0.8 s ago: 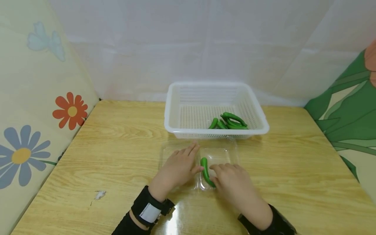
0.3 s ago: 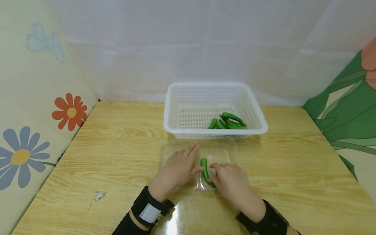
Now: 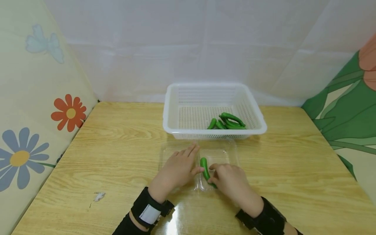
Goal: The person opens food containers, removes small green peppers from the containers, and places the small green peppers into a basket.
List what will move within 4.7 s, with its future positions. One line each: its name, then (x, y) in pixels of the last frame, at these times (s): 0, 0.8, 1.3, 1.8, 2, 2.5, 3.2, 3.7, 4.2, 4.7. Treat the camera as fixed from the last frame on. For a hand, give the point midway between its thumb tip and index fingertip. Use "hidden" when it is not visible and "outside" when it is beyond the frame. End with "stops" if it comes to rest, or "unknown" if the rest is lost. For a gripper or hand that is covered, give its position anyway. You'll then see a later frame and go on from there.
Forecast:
small curved green pepper: (207, 176) (213, 168) (215, 167) (226, 158) (228, 154) (229, 138) (226, 125) (224, 126) (220, 126) (219, 126)
right hand: (217, 176) (224, 169) (225, 166) (235, 156) (237, 152) (244, 141) (242, 127) (236, 126) (236, 127) (240, 132)

